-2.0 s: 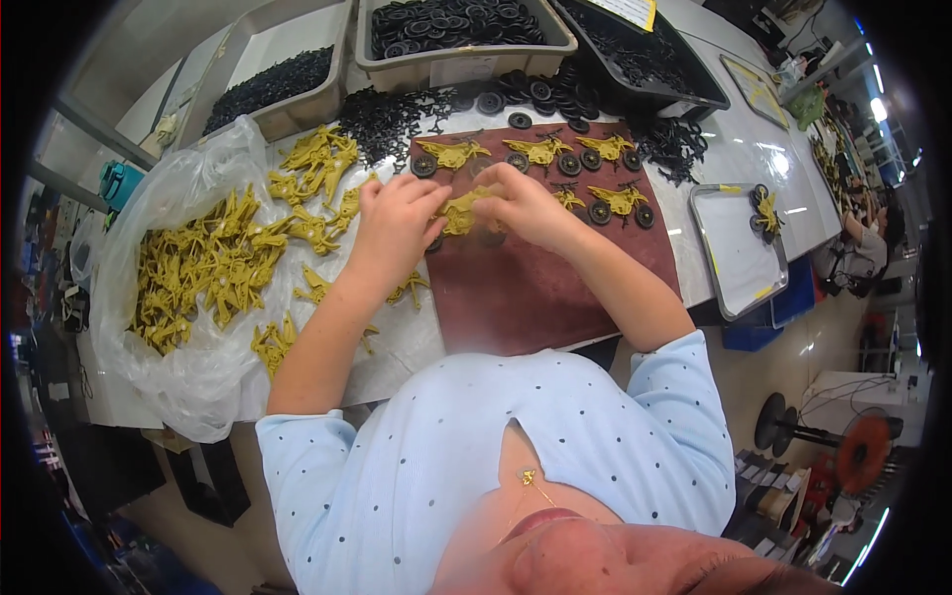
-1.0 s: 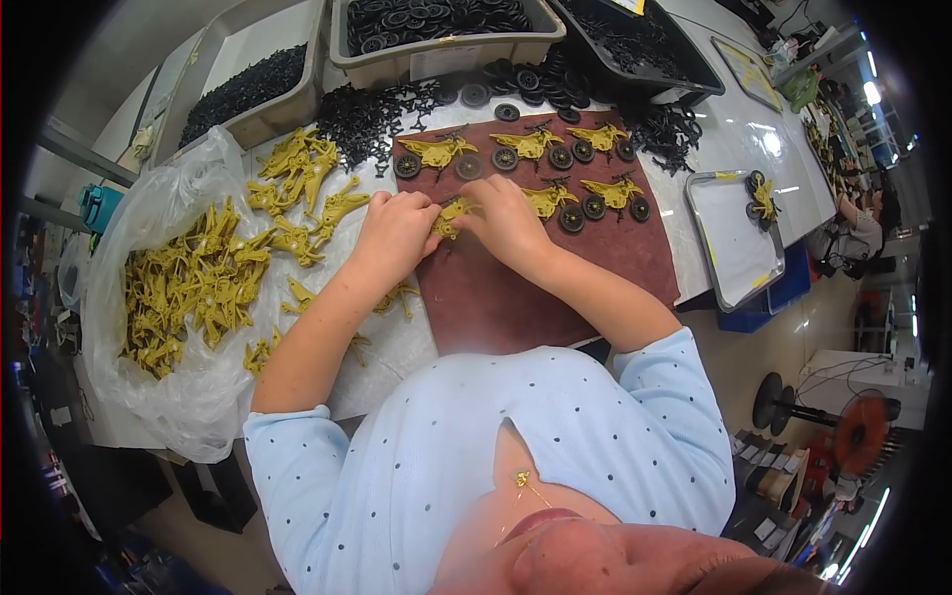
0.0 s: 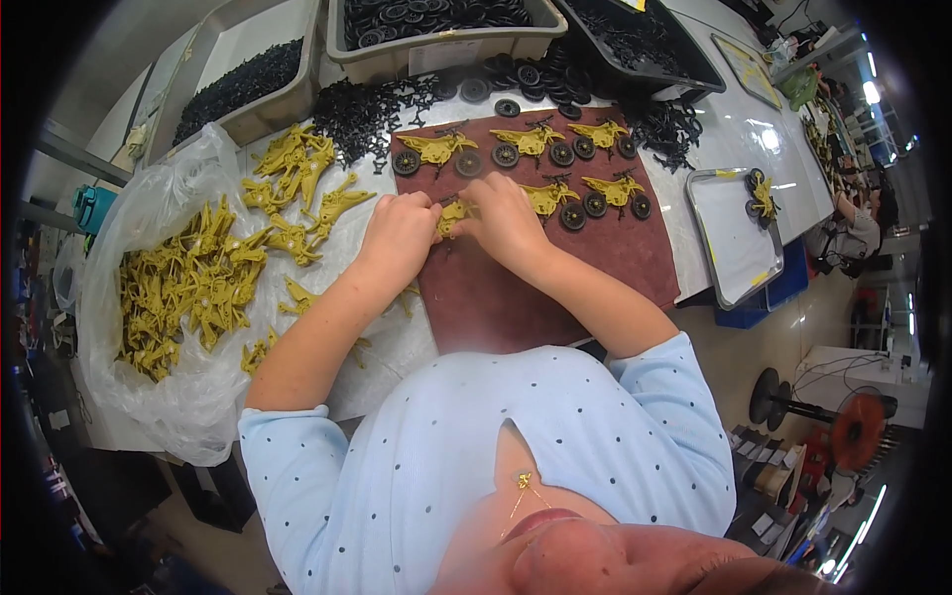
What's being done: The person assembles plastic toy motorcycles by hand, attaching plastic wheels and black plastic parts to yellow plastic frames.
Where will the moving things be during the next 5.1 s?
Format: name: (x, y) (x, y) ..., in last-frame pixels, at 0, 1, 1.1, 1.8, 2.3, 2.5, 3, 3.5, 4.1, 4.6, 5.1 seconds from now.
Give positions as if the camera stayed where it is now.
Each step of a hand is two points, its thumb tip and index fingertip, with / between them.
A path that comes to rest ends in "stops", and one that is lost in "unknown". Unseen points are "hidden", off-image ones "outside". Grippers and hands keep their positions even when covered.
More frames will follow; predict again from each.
yellow toy motorcycle: (451, 217) (464, 248) (466, 250) (492, 281) (485, 280) (488, 271) (486, 289) (497, 294) (501, 317) (500, 302) (504, 301)
yellow plastic frame half: (403, 299) (403, 299) (403, 299) (403, 299) (403, 299) (403, 299) (403, 299) (403, 299) (403, 299) (391, 279) (512, 225)
left hand: (432, 238)/(437, 213) (461, 261)/(463, 242) (461, 265)/(464, 244) (474, 301)/(487, 270) (444, 260)/(461, 248) (448, 270)/(452, 250) (466, 297)/(468, 281) (480, 319)/(469, 260) (485, 340)/(488, 319) (367, 302)/(378, 263) (456, 251)/(493, 210)
right hand: (457, 229)/(466, 197) (483, 250)/(477, 239) (485, 256)/(479, 241) (504, 287)/(502, 264) (518, 289)/(512, 285) (535, 281)/(527, 264) (502, 305)/(512, 269) (521, 266)/(508, 288) (504, 285)/(497, 303) (518, 290)/(536, 245) (496, 234)/(502, 207)

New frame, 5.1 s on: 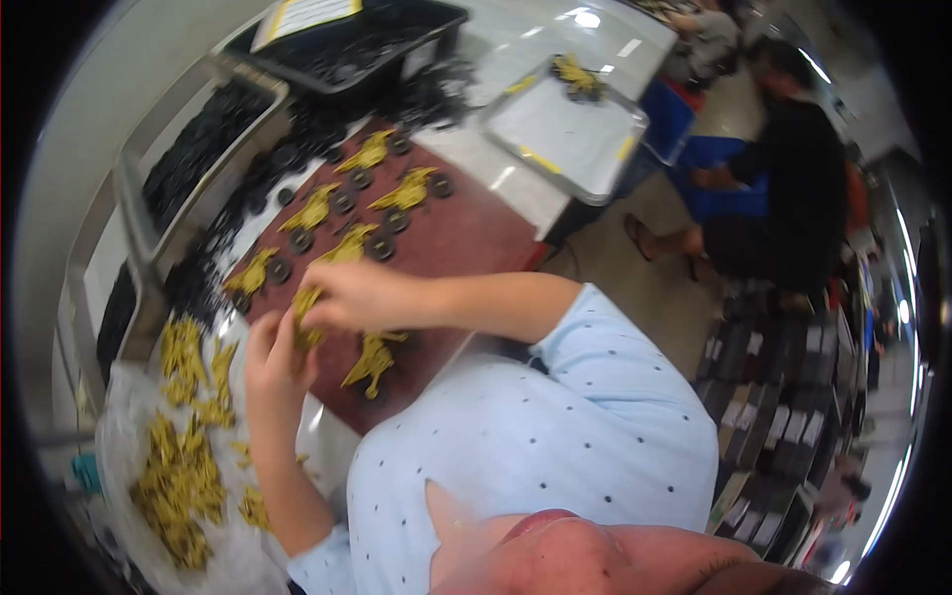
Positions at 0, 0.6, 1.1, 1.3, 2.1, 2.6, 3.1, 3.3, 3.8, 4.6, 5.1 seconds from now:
yellow toy motorcycle: (348, 248) (351, 243) (352, 247) (351, 248) (348, 255) (339, 260) (347, 253) (351, 270) (343, 308) (350, 324) (386, 307)
yellow plastic frame half: (308, 312) (337, 247) (340, 249) (339, 250) (334, 259) (325, 265) hidden hidden hidden hidden hidden
left hand: (301, 355)/(292, 309) (343, 272)/(337, 244) (343, 274)/(340, 246) (343, 274)/(339, 248) (339, 267)/(335, 248) (338, 276)/(332, 258) (337, 284)/(330, 264) (342, 295)/(330, 263) (327, 338)/(323, 315) (349, 349)/(330, 320) (368, 351)/(352, 332)
right hand: (310, 324)/(307, 296) (350, 234)/(362, 218) (357, 243)/(365, 219) (360, 245)/(364, 220) (361, 253)/(345, 242) (352, 254)/(343, 250) (354, 257)/(333, 225) (363, 283)/(345, 255) (360, 287)/(340, 241) (381, 311)/(357, 294) (404, 281)/(393, 267)

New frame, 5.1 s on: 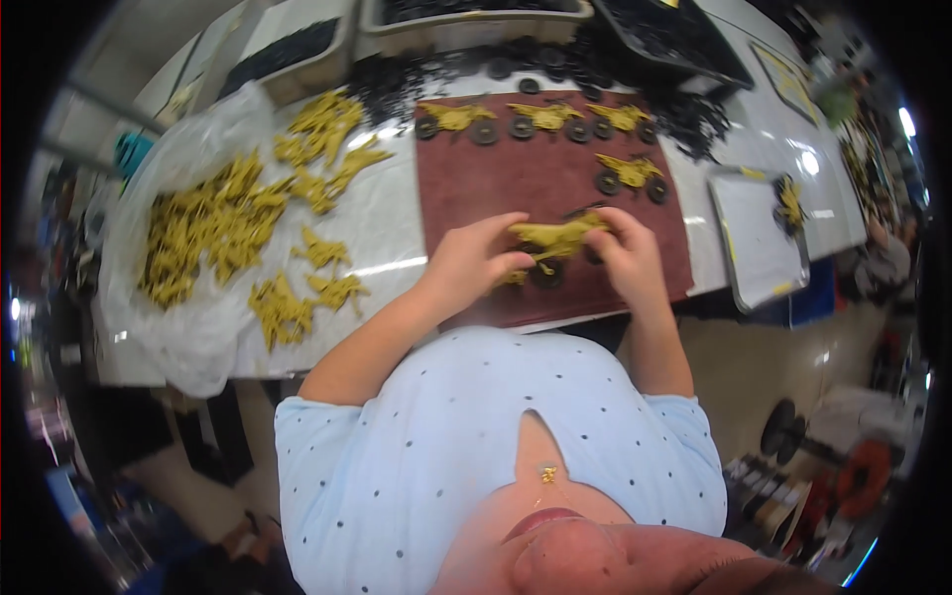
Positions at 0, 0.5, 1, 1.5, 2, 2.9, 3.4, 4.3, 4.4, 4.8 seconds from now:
yellow toy motorcycle: (558, 238) (595, 255) stops
yellow toy motorcycle: (631, 173) (631, 173) (631, 173) (631, 173) (627, 172) (631, 171) (624, 170) (632, 167) (622, 180) (576, 203)
yellow plastic frame half: (321, 250) (326, 247) (520, 170) (646, 169) (638, 170) (642, 170) (634, 170) hidden hidden hidden
left hand: (517, 256)/(514, 230) (314, 255)/(325, 232) (503, 190)/(501, 148) (621, 184)/(627, 164) (611, 182)/(610, 167) (610, 179)/(614, 167) (607, 176)/(613, 160) (599, 173)/(623, 151) (587, 185)/(616, 164) (562, 194)/(562, 169)
right hand: (588, 233)/(585, 215) (620, 246)/(630, 240) (621, 200)/(614, 181) (649, 159)/(652, 158) (636, 167)/(647, 162) (661, 180)/(652, 162) (631, 191)/(632, 165) (663, 180)/(657, 162) (646, 191)/(635, 175) (616, 210)/(614, 187)

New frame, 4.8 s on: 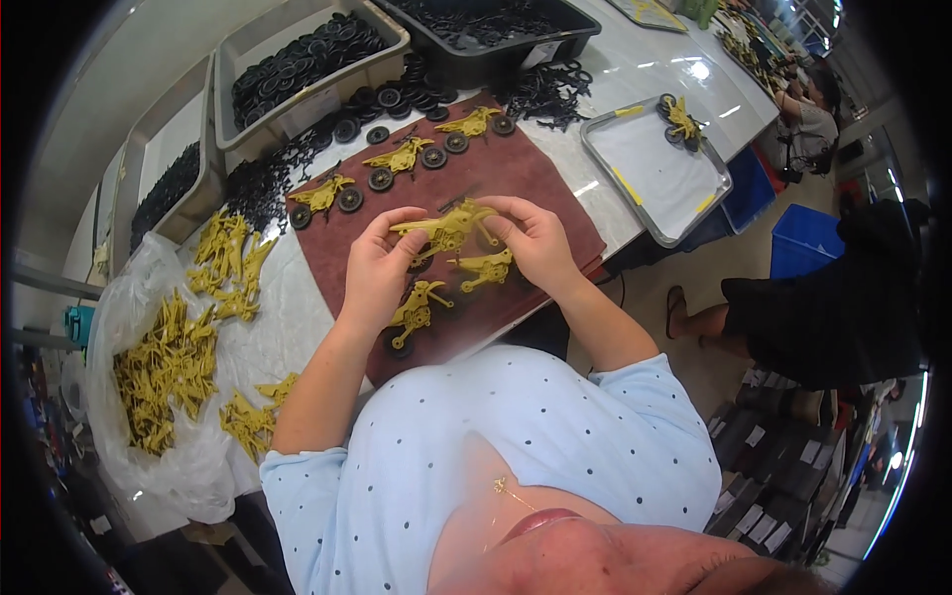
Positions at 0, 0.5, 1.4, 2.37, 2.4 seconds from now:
yellow toy motorcycle: (448, 231) (429, 244) (430, 268) (453, 272) (452, 272)
left hand: (424, 232)/(421, 207) (399, 251)/(402, 235) (399, 289)/(389, 271) (432, 292)/(425, 262) (432, 292)/(426, 264)
right hand: (486, 220)/(478, 198) (469, 262)/(469, 230) (476, 284)/(466, 240) (469, 281)/(466, 246) (469, 280)/(466, 247)

